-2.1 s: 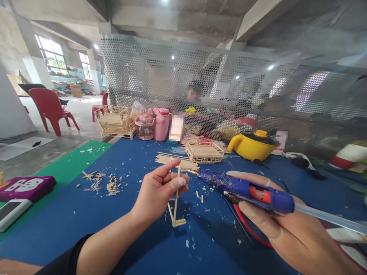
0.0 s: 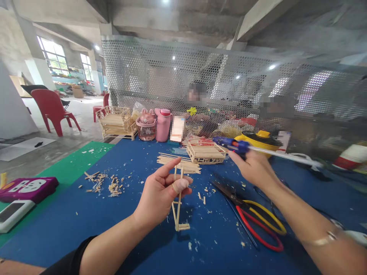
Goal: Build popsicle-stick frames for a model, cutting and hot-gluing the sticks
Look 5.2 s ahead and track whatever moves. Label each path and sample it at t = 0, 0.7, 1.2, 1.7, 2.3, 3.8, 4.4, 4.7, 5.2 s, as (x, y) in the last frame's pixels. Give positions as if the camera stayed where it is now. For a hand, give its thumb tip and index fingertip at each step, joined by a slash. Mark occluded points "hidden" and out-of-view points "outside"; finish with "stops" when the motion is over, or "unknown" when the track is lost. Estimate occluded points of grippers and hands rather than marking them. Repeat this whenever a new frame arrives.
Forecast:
rectangular wooden stick frame: (179, 200) (179, 201) (178, 200) (177, 199) (179, 203) (191, 211) (191, 202) (198, 204) (193, 208)
blue hot glue gun: (234, 145) (202, 141) (201, 145) (214, 153) (235, 166) (240, 168) stops
wooden model with lattice sides: (206, 153) (206, 153) (199, 150) (213, 161) (230, 176) (237, 178) stops
left hand: (188, 178)/(180, 158) (191, 177)/(182, 161) (188, 176)/(181, 161) (188, 175)/(179, 159) (191, 180)/(185, 166) (203, 201)/(200, 182) (207, 197)/(204, 180) (207, 191)/(205, 175) (202, 197)/(202, 181)
right hand: (230, 154)/(229, 147) (204, 144)/(200, 140) (203, 147)/(199, 141) unknown

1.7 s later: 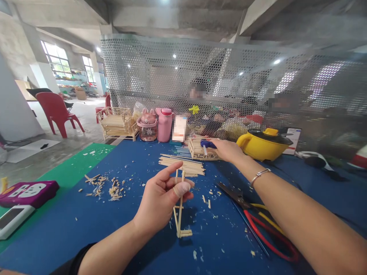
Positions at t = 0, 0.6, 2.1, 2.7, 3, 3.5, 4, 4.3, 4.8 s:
rectangular wooden stick frame: (180, 205) (183, 210) (196, 220) (196, 210) (204, 212) (198, 217) (198, 217) (198, 216) (194, 194)
blue hot glue gun: (219, 153) (242, 168) (248, 170) stops
wooden model with lattice sides: (218, 163) (238, 179) (244, 180) stops
left hand: (191, 180)/(182, 162) (196, 185)/(188, 169) (210, 209)/(205, 188) (213, 205)/(209, 185) (214, 198)/(211, 180) (208, 204)/(207, 186) (203, 201)/(206, 187) (205, 203)/(209, 190) (196, 200)/(204, 186)

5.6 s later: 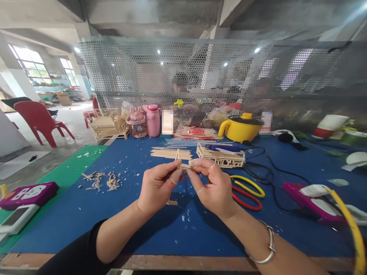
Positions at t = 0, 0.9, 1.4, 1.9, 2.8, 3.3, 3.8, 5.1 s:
rectangular wooden stick frame: (177, 176) (177, 177) (177, 180) (180, 190) (179, 193) (179, 191) (178, 190) (181, 163)
left hand: (181, 172)/(183, 162) (182, 172)/(185, 163) (182, 171)/(184, 162) (181, 167)/(181, 159) (183, 169)/(183, 161) (183, 170)/(184, 161) (183, 170)/(183, 161) (179, 173)/(178, 155)
right hand: (189, 171)/(192, 163) (191, 172)/(194, 158) (191, 173)/(192, 158) (193, 171)/(192, 162) (192, 170)/(191, 171) (192, 171)/(192, 171) (193, 171)/(192, 171) (193, 174)/(196, 153)

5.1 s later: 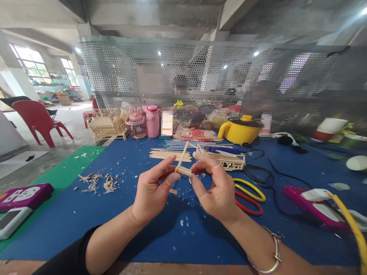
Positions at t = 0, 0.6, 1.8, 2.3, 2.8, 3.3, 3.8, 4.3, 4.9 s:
rectangular wooden stick frame: (179, 166) (156, 161) (161, 175) (167, 157) (175, 157) (187, 171) (179, 179) (174, 174) (175, 183)
left hand: (178, 175)/(176, 157) (175, 172)/(171, 145) (137, 152)/(137, 151) (139, 142)/(148, 140) (156, 155)/(158, 159) (182, 181)/(185, 162) (183, 163)/(178, 148) (178, 167)/(172, 150) (179, 171)/(174, 155)
right hand: (192, 176)/(195, 156) (197, 169)/(199, 156) (187, 167)/(184, 169) (180, 172)/(179, 175) (202, 164)/(189, 152) (214, 158)/(188, 156) (210, 155)/(206, 166) (198, 165)/(197, 151) (193, 173)/(192, 167)

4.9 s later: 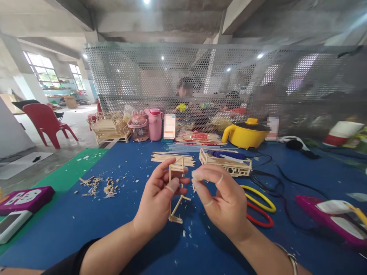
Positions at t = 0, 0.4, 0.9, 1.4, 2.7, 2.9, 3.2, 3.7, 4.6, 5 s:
rectangular wooden stick frame: (177, 191) (183, 199) (183, 200) (182, 202) (183, 187) (184, 190) (184, 192) (184, 195) (174, 180) (162, 188)
left hand: (181, 178)/(176, 160) (182, 181)/(183, 164) (181, 185)/(186, 170) (183, 184)/(186, 173) (183, 188)/(188, 176) (184, 190)/(190, 178) (185, 189)/(190, 180) (184, 189)/(189, 180) (170, 184)/(187, 170) (147, 156)/(150, 150)
right hand: (196, 181)/(195, 175) (197, 180)/(195, 170) (189, 181)/(189, 175) (189, 183)/(189, 178) (193, 187)/(194, 176) (191, 186)/(190, 182) (191, 187)/(189, 186) (190, 187)/(188, 187) (219, 164)/(214, 150) (201, 169)/(195, 164)

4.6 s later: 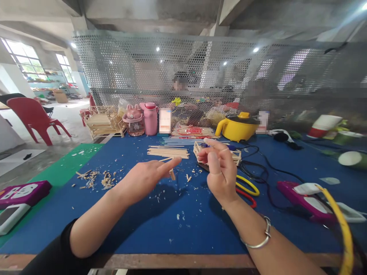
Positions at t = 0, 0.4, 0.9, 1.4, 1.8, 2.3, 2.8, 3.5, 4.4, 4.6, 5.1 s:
rectangular wooden stick frame: (169, 170) (158, 177) (153, 180) (150, 186) stops
scissors with red and yellow handles: (241, 188) (241, 188) (241, 188) (241, 188) (241, 188) (241, 188) (241, 188) (241, 188) (241, 188) (241, 188) (226, 180)
short wooden stick piece: (187, 177) (187, 177) (187, 177) (187, 177) (184, 176) (181, 174) (176, 172) (163, 171) (167, 171) (171, 168) hidden
left hand: (166, 174)/(181, 160) (144, 148)/(146, 143) (141, 153)/(142, 157) (147, 160)/(146, 163) (147, 164)/(147, 167) (151, 166)/(149, 172) (157, 153)/(157, 147) (162, 166)/(155, 145) (166, 167)/(162, 149) (166, 162)/(164, 154) (159, 169)/(162, 169)
right hand: (210, 153)/(206, 141) (194, 159)/(189, 155) (174, 183)/(172, 186) (196, 169)/(190, 170) (190, 181)/(180, 175) (193, 170)/(187, 170) (180, 175)/(176, 175) (166, 175)/(162, 177) (171, 176)/(170, 177) (176, 172)/(176, 176) (223, 185)/(222, 182)

